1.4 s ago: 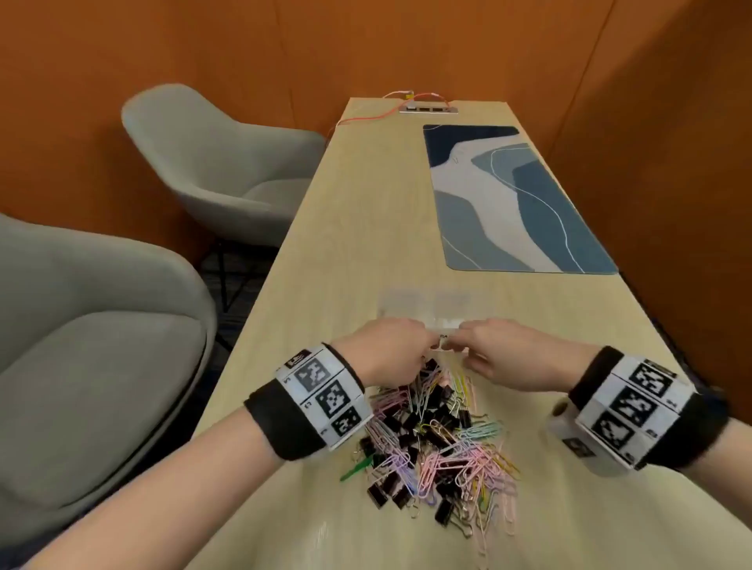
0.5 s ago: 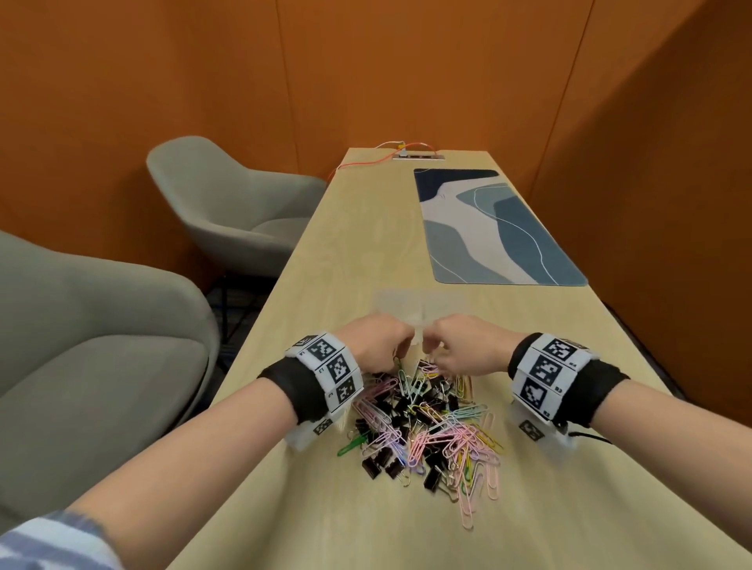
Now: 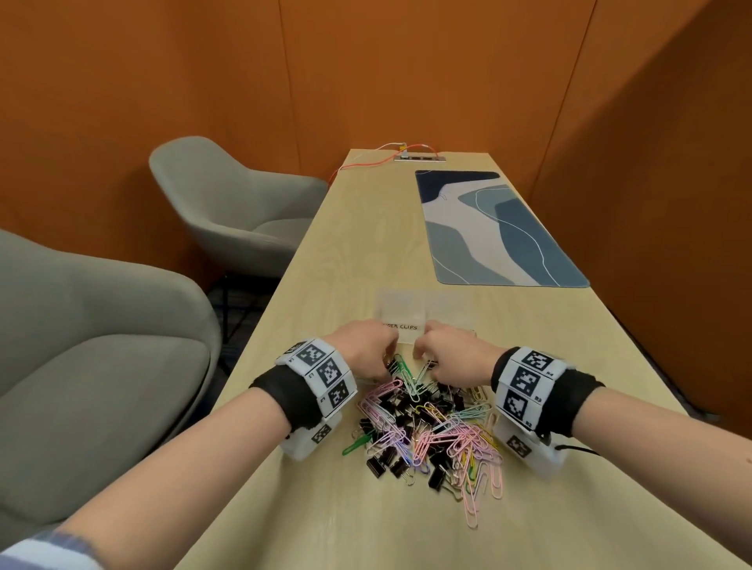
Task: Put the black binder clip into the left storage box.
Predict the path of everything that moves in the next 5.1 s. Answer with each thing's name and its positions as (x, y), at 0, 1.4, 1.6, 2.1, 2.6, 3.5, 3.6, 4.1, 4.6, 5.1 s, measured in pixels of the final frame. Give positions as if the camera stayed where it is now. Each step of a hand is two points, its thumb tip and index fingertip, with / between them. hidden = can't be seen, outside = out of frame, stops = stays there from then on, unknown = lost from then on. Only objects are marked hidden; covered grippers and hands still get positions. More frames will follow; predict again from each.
black binder clip: hidden (367, 373) (367, 373) (367, 373) (372, 371) (381, 369) (384, 366) (398, 299) (391, 313) (391, 313)
black binder clip: hidden hidden hidden hidden hidden (460, 361) (450, 362) (418, 298) hidden hidden
left hand: (392, 376)/(393, 353) (409, 343)/(391, 338) (405, 336)/(392, 329) (400, 338)/(398, 340) (391, 371)/(377, 354) (383, 365)/(379, 355) (382, 357)/(379, 356) (394, 287)/(388, 299) (406, 285)/(410, 291) (440, 412)/(444, 388)
right hand: (433, 365)/(415, 356) (478, 349)/(454, 354) (478, 367)/(463, 368) (491, 368)/(477, 374) (462, 343)/(442, 357) (454, 373)/(452, 369) (456, 368)/(454, 360) (413, 294)/(410, 293) (430, 310)/(417, 308) (464, 375)/(455, 376)

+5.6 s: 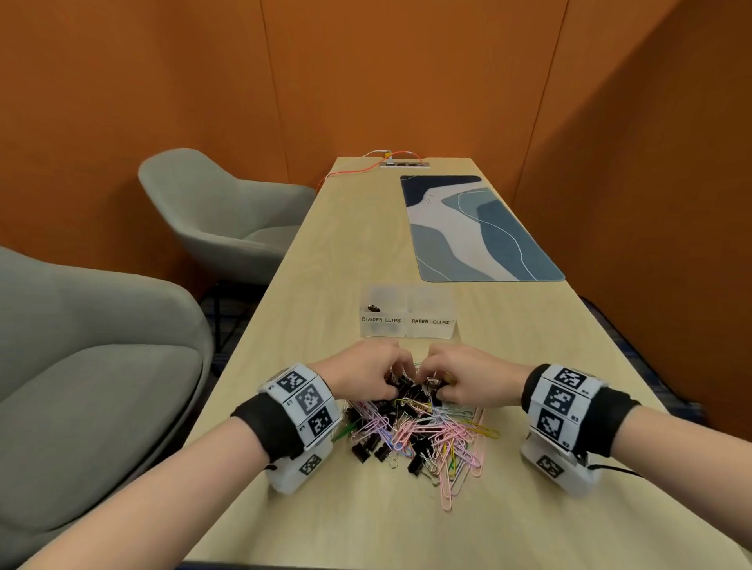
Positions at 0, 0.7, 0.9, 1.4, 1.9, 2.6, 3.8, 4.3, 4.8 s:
black binder clip: hidden (412, 383) (414, 380) (418, 357) (375, 300) hidden hidden hidden hidden
black binder clip: hidden hidden (435, 362) (438, 341) (394, 276) hidden hidden hidden hidden
black binder clip: hidden hidden hidden hidden (374, 339) (374, 339) (382, 366) (381, 362) (370, 364)
black binder clip: hidden hidden hidden (436, 380) (436, 380) (436, 380) (456, 394) (452, 380) (425, 389)
left hand: (397, 390)/(412, 373) (406, 390)/(418, 372) (412, 392)/(432, 376) (421, 369)/(410, 362) (384, 286)/(376, 285) (364, 288)/(378, 287) (389, 373)/(391, 372) (383, 369)/(390, 364) (376, 374)/(382, 371)
right hand: (437, 392)/(415, 381) (442, 378)/(443, 370) (448, 365)/(452, 357) (450, 352)/(455, 343) (405, 290)/(410, 281) (410, 292)/(395, 298) (459, 397)/(442, 398) (454, 386)/(445, 392) (421, 399)/(404, 392)

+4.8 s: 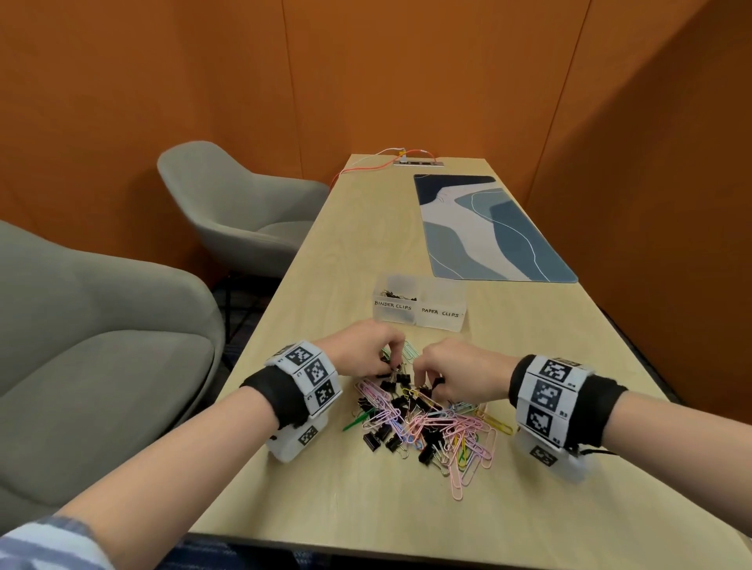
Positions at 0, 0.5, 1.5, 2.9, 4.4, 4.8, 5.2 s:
black binder clip: (384, 356) (387, 325) (392, 271) hidden hidden hidden hidden
black binder clip: (437, 382) (448, 350) hidden (442, 325) hidden hidden hidden
black binder clip: hidden hidden hidden hidden (405, 379) (409, 377) (426, 378)
left hand: (389, 365)/(396, 363) (391, 368)/(398, 364) (398, 278)/(394, 276) (411, 336)/(417, 334) (372, 368)/(384, 362) (379, 355)/(388, 341) (395, 284)/(401, 270)
right hand: (434, 392)/(416, 384) (453, 360)/(445, 347) (460, 346)/(449, 354) (440, 329)/(433, 321) (413, 372)/(401, 364) (415, 384)/(401, 364) (433, 384)/(417, 377)

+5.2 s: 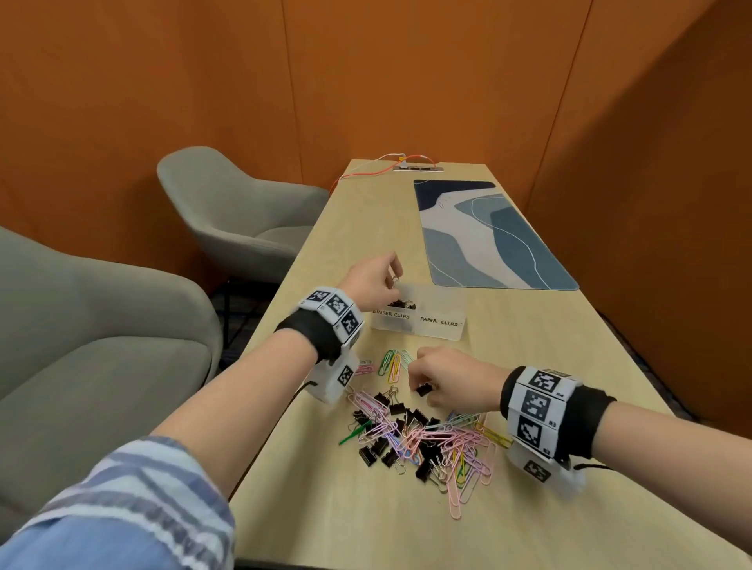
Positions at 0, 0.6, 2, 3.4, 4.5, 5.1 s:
black binder clip: (424, 389) (426, 391) (434, 354) hidden hidden hidden
left hand: (393, 292)/(399, 278) (381, 295)/(397, 291) (396, 390)/(402, 382) (389, 390)/(394, 386) (399, 376)/(412, 368) (407, 410)/(411, 389)
right hand: (431, 395)/(415, 388) (447, 409)/(414, 390) (440, 358)/(429, 352) (419, 404)/(412, 403) (439, 404)/(427, 406) (442, 407)/(427, 405)

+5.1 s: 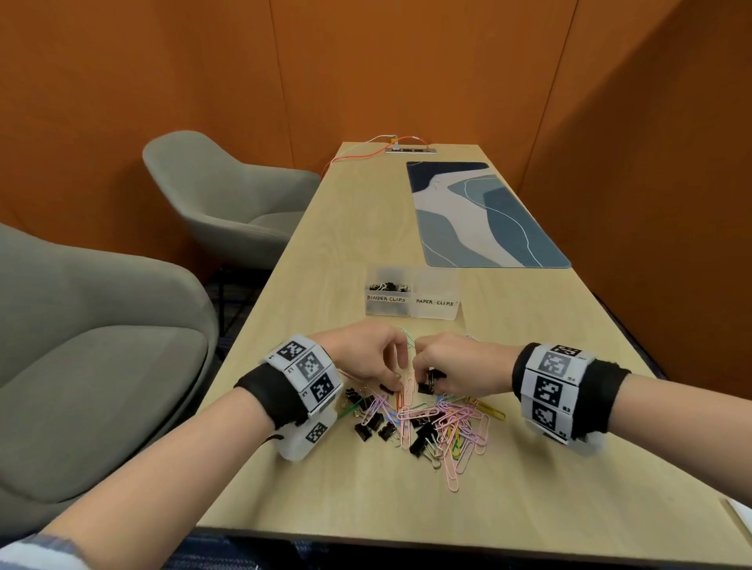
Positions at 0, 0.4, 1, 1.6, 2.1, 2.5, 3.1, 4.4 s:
black binder clip: (436, 375) (438, 370) (436, 371) (429, 374) (383, 271) hidden hidden hidden
black binder clip: hidden hidden hidden hidden hidden (367, 390) (371, 371) (386, 308)
black binder clip: hidden hidden hidden hidden hidden hidden (422, 374) (434, 315)
left hand: (402, 386)/(405, 366) (400, 386)/(413, 368) (392, 275)/(390, 269) (355, 363)/(354, 359) (353, 408)/(361, 388) (361, 397)/(371, 384) (371, 380)/(379, 367) (394, 307)/(388, 302)
right hand: (436, 382)/(422, 381) (439, 380)/(432, 381) (437, 383)/(413, 378) (435, 375)/(423, 379) (390, 274)/(383, 268) (395, 394)/(406, 387) (439, 370)/(402, 375) (435, 308)/(433, 306)

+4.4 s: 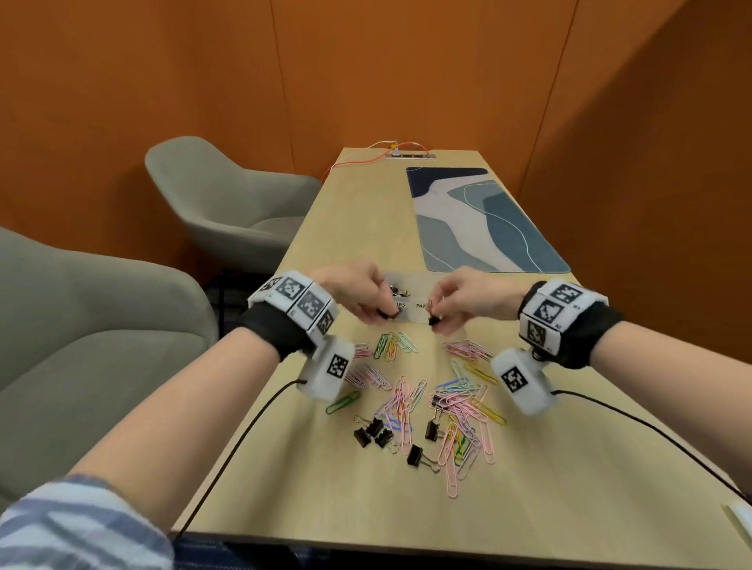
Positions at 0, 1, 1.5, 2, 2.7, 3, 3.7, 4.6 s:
black binder clip: hidden hidden hidden (381, 381) (376, 367) (374, 357) (384, 339) (405, 378)
black binder clip: (432, 431) (432, 431) (432, 431) (432, 431) (432, 431) (434, 424) hidden (393, 285)
left hand: (394, 311)/(389, 306) (365, 448)/(376, 413) (373, 387)/(380, 378) (376, 374)/(382, 369) (378, 369)/(375, 361) (374, 361)/(369, 356) (379, 346)/(384, 345) (405, 381)/(413, 362)
right hand: (434, 312)/(433, 311) (438, 395)/(423, 389) (445, 349)/(430, 355) (428, 393)/(424, 402) (432, 403)/(430, 408) (437, 406)/(435, 407) (429, 400)/(444, 388) (406, 277)/(394, 279)

